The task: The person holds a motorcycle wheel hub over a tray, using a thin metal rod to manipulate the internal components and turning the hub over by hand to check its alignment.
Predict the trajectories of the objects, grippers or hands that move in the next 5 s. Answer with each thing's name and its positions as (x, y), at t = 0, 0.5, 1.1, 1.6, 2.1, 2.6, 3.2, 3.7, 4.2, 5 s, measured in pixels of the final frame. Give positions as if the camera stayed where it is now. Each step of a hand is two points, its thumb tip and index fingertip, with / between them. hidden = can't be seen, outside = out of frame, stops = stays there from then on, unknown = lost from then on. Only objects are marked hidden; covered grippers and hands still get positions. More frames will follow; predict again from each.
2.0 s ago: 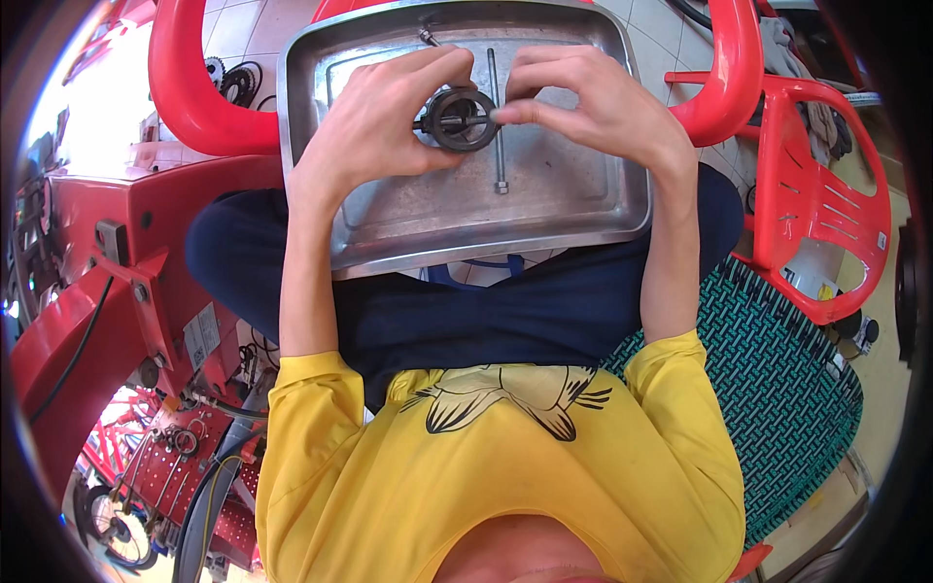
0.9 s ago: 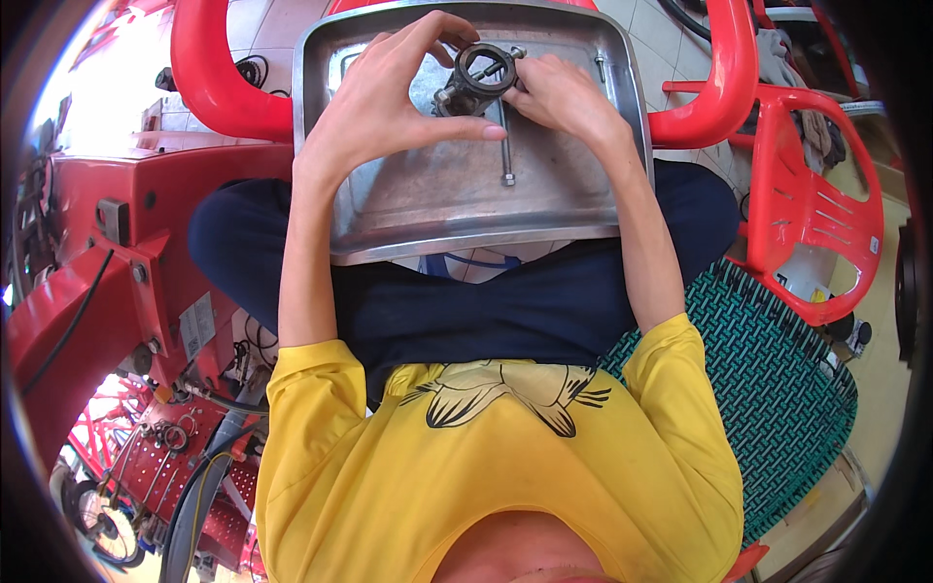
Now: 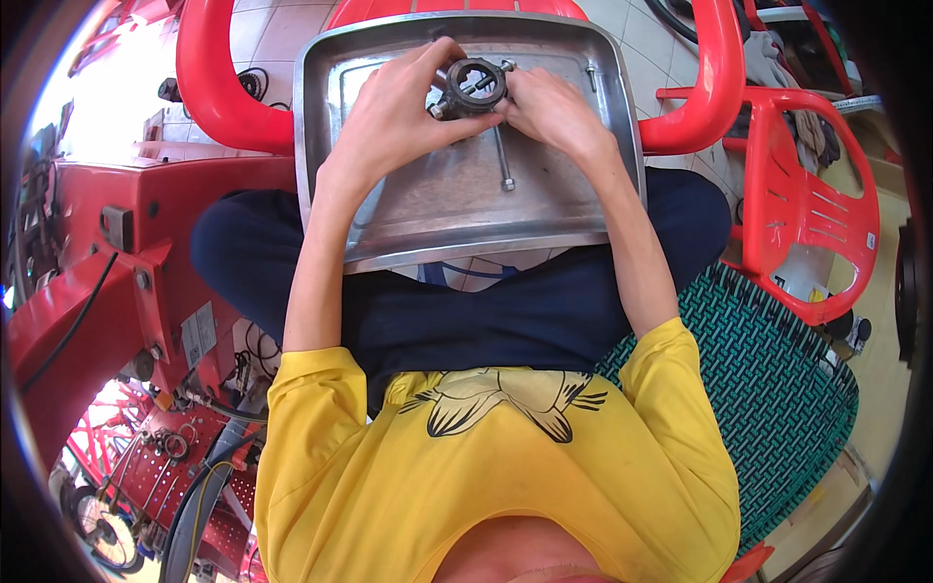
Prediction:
metal hub assembly with sprocket: (471, 89) (410, 45) (375, 60) (364, 50) (361, 48) (367, 50) (373, 55) (394, 94) (390, 91) (397, 96)
long thin metal rod: (497, 127) (493, 125) (444, 74) (470, 57) (481, 56) (483, 61) (489, 74) (517, 85) (515, 90) (497, 102)
left hand: (487, 119)/(463, 64) (382, 20)/(396, 24) (328, 40)/(374, 33) (318, 34)/(357, 29) (347, 28)/(356, 26) (361, 30)/(366, 20) (366, 33)/(373, 25) (380, 65)/(385, 66) stops
right hand: (490, 101)/(512, 95) (481, 103)/(506, 97) (464, 87)/(470, 78) (477, 71)/(494, 60) (481, 70)/(496, 56) (482, 63)/(494, 60) (468, 70)/(482, 70) (476, 83)/(493, 78) (473, 85)/(487, 82) (486, 91)/(499, 85)

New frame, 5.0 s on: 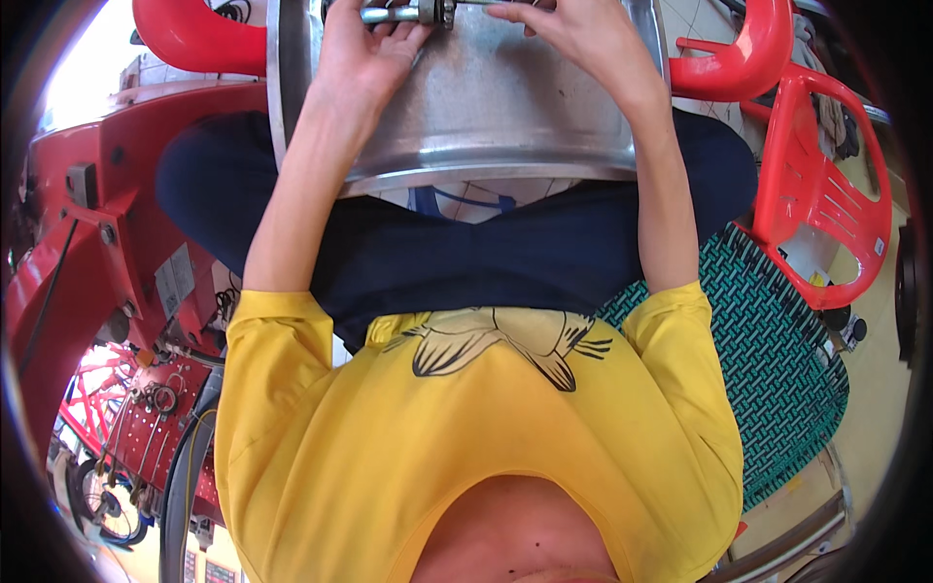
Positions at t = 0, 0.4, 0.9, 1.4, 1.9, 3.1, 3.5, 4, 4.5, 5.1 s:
metal hub assembly with sprocket: (391, 10) (397, 18) (411, 31) (417, 48) (416, 48) (413, 43) (422, 39) (429, 27) (432, 30) (424, 28)
long thin metal rod: (518, 3) (535, 18) (556, 39) (573, 60) (567, 60) (562, 55) (563, 52) (569, 43) stops
left hand: outside outside (403, 2)/outside (399, 19)/(413, 16) (406, 17)/(411, 10) (399, 17)/(405, 10) (419, 19)/(411, 4) (505, 49)/outside (510, 56)/(443, 1) (498, 46)/(438, 8)
right hand: (498, 3)/outside (501, 5)/(516, 7) (538, 41)/(539, 29) (534, 58)/(549, 49) (527, 53)/(541, 43) (514, 40)/(529, 38) (516, 42)/(530, 35) (524, 32)/(528, 27) stops

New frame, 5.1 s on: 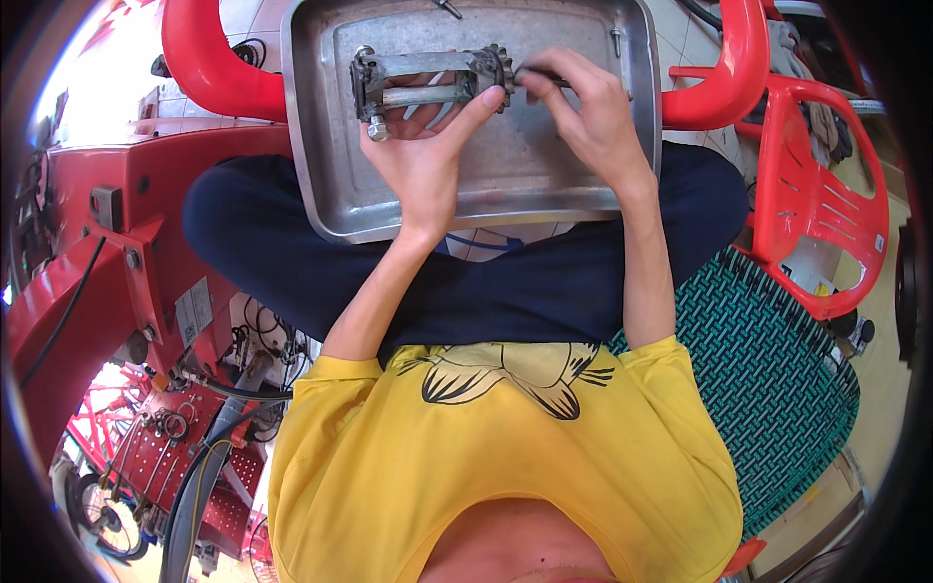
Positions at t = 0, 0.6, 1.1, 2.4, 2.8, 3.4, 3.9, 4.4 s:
metal hub assembly with sprocket: (430, 82) (428, 84) (431, 88) (448, 61) (474, 38) (565, 48) (561, 28) (513, 25)
left hand: (497, 97)/(442, 62) (492, 98)/(434, 63) (498, 107)/(433, 68) (474, 90)/(426, 33) (498, 105)/(466, 3) (543, 122)/(498, 14) (366, 128)/(271, 92) (627, 33)/outside
right hand: (523, 78)/(526, 70) (526, 76)/(523, 72) (525, 76)/(527, 74) (497, 112)/(510, 40) (530, 79)/(450, 57) (552, 118)/outside (504, 95)/outside (495, 98)/outside

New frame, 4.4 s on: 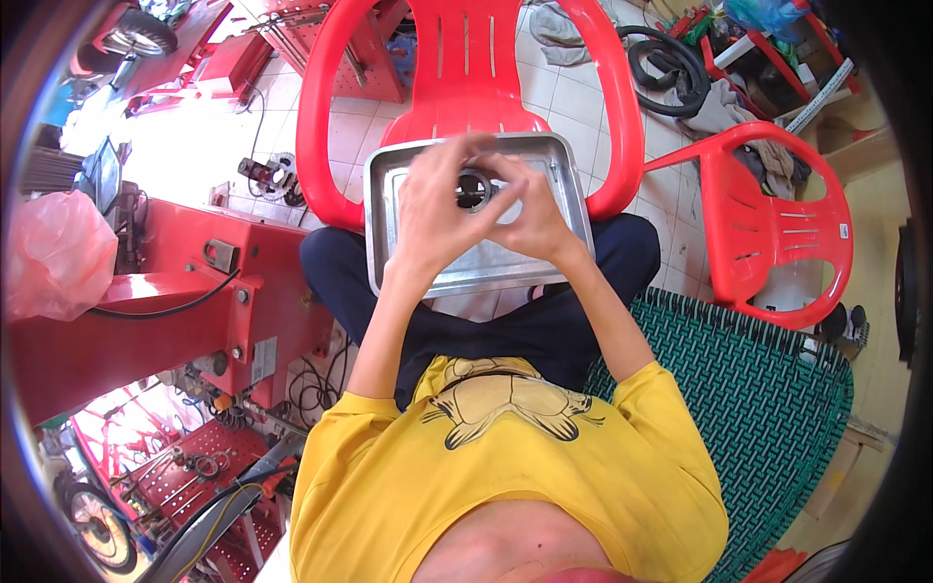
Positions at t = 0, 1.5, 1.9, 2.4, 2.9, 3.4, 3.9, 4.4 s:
metal hub assembly with sprocket: (471, 189) (481, 227) (474, 212) (406, 156) (418, 169) (442, 180) (453, 184) (459, 188)
long thin metal rod: hidden hidden hidden (535, 141) (570, 145) (576, 171) (588, 173) (589, 185)
left hand: (507, 186)/(477, 143) (507, 256)/(497, 197) (498, 233)/(479, 190) (409, 157)/(401, 117) (442, 194)/(415, 109) (474, 202)/(449, 128) (498, 221)/(453, 123) (500, 228)/(464, 129)
right hand: (469, 224)/(467, 162) (482, 256)/(486, 202) (479, 248)/(496, 191) (516, 147)/(527, 134) (529, 151)/(547, 139) (548, 170)/(563, 163) (553, 168)/(560, 157) (559, 180)/(567, 168)

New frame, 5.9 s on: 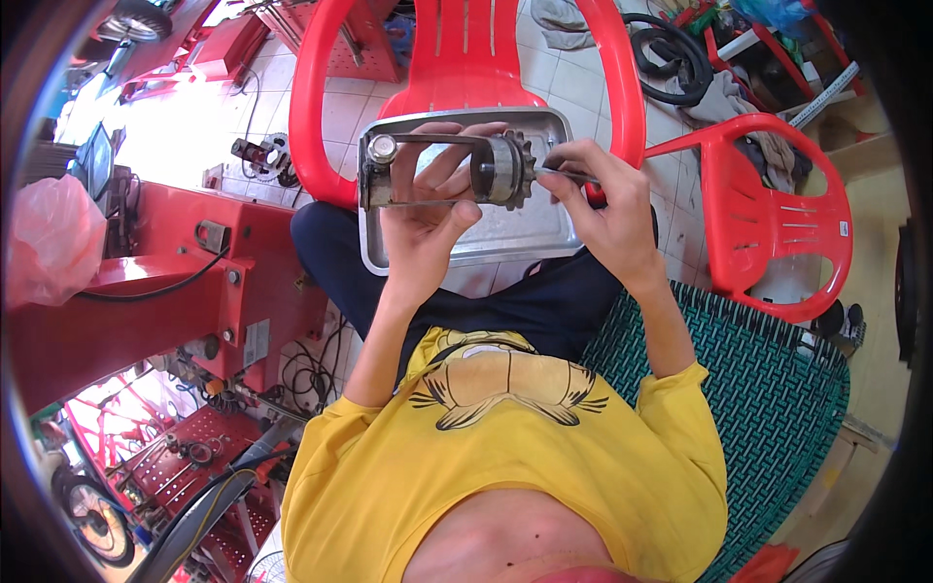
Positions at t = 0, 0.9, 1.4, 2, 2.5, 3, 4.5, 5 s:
left hand: (486, 209)/(453, 118) (494, 212)/(455, 119) (487, 209)/(451, 123) (483, 202)/(455, 121) (484, 209)/(455, 124) (480, 206)/(451, 124) (462, 217)/(446, 123) (462, 211)/(443, 125)

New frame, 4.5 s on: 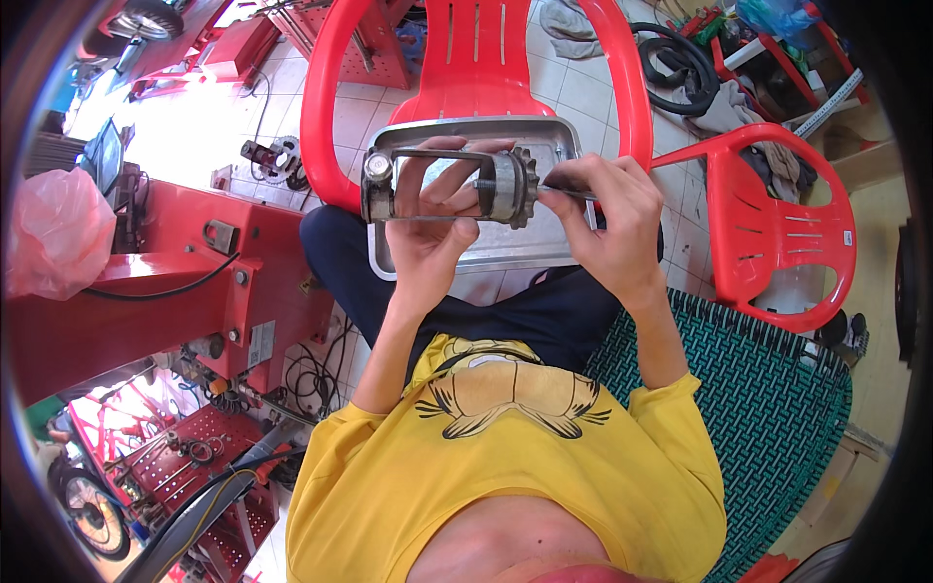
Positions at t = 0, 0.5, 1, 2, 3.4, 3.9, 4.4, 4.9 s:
long thin metal rod: (583, 194) (577, 188) (570, 193) (553, 192) (561, 197) (549, 194) stops

